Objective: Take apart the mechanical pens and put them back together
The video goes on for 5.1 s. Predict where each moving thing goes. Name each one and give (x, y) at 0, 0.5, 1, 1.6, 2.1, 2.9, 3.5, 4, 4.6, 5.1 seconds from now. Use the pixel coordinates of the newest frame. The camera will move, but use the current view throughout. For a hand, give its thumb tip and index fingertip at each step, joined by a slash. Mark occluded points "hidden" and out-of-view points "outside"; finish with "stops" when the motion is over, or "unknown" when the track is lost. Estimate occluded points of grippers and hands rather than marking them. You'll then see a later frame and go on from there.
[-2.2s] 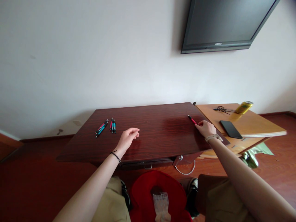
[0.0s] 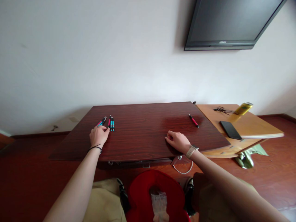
pink pen barrel: (109, 123) (108, 123) (125, 124) (155, 127) stops
right hand: (166, 138)/(171, 140) (166, 138)/(170, 140) (166, 138)/(170, 140) (166, 128)/(165, 125) (167, 127)/(166, 129) (167, 127)/(167, 130) (166, 128)/(166, 129) (166, 128)/(165, 132) (167, 126)/(165, 134) (166, 127)/(165, 134)

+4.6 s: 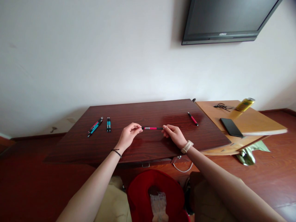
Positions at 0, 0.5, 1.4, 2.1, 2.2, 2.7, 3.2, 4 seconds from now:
left hand: (142, 130)/(140, 129) (141, 129)/(140, 133) (139, 128)/(137, 134) (141, 129)/(140, 132) (141, 130)/(140, 132) (141, 128)/(139, 135) (141, 130)/(141, 132) (140, 127)/(138, 136)

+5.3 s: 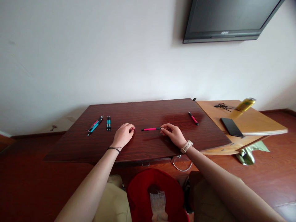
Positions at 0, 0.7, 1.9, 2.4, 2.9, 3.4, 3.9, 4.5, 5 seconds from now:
left hand: (132, 130)/(134, 130) (139, 130)/(142, 128) (141, 127)/(139, 137) (142, 129)/(141, 128) (143, 129)/(142, 129) stops

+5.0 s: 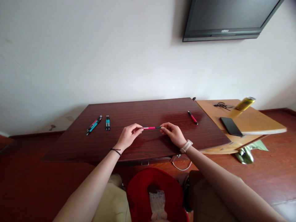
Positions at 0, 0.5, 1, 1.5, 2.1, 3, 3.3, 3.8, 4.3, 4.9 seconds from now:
pink pen barrel: (150, 128) (150, 128) (149, 128) (148, 128) (142, 127) (151, 128) (155, 128) (155, 126) (156, 126) (158, 125)
black pen grip section: hidden hidden hidden hidden (160, 126) (168, 122) (172, 121) (176, 118) stops
thin white pen refill: hidden hidden hidden hidden (153, 126) (160, 120) (164, 118) (169, 115) (168, 116) (167, 116)
left hand: (143, 130)/(143, 130) (142, 129)/(143, 131) (142, 129)/(142, 133) (140, 127)/(139, 134) (135, 126)/(134, 133) (149, 131)/(150, 130) (153, 133)/(154, 132) (156, 135)/(158, 133) (157, 135)/(158, 132) (153, 128)/(155, 127)
right hand: (161, 128)/(161, 128) (161, 128)/(161, 128) (161, 128)/(161, 128) (162, 127)/(161, 128) (165, 127)/(165, 127) (172, 124)/(171, 124) (176, 122)/(175, 122) (180, 120)/(179, 120) stops

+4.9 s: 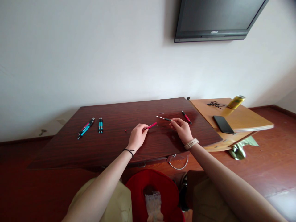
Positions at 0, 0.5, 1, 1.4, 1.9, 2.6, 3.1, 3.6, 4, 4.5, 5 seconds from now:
pink pen barrel: (151, 126) (150, 125) (150, 128) (155, 129) stops
black pen grip section: (168, 120) (168, 120) (168, 120) (169, 121) (169, 121) (163, 124) (157, 128) (156, 126) (152, 131) (145, 132) (136, 132)
thin white pen refill: (160, 117) (160, 117) (161, 118) (162, 119) (161, 119) (155, 123) (150, 129) (141, 129) (135, 131) (136, 131) (138, 132)
left hand: (147, 129)/(149, 128) (148, 130)/(148, 129) (149, 132)/(151, 132) (153, 134)/(155, 132) (157, 136)/(160, 133) (150, 128)/(150, 126) (144, 130)/(145, 132) (131, 131)/(132, 133) (125, 134)/(126, 135) (125, 134)/(126, 135) (128, 134)/(129, 135)
right hand: (171, 121)/(171, 121) (172, 121)/(171, 121) (172, 122)/(172, 122) (173, 122)/(172, 122) (173, 123)/(172, 123) (167, 125)/(167, 125) (162, 128)/(160, 127) (161, 127)/(160, 126) (158, 129)/(157, 129) (151, 131)/(150, 131) (147, 132)/(145, 129)

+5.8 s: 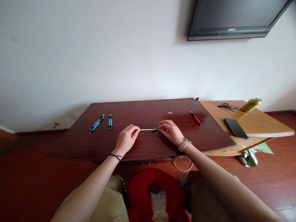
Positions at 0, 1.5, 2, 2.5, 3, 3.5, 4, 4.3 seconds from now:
thin white pen refill: (149, 129) (140, 125) (141, 124) (142, 124) (142, 123) (153, 124) (166, 124) (172, 124)
left hand: (139, 131)/(140, 132) (130, 128)/(131, 129) (131, 127)/(132, 129) (132, 127)/(134, 129) (132, 126)/(133, 128) (145, 128)/(146, 130) (160, 131)/(160, 133) (161, 130)/(162, 132)
right hand: (160, 129)/(158, 130) (147, 130)/(146, 128) (149, 130)/(147, 127) (150, 129)/(147, 126) (152, 129)/(149, 128) (158, 129)/(153, 122) (167, 128)/(162, 126) (174, 127)/(170, 127)

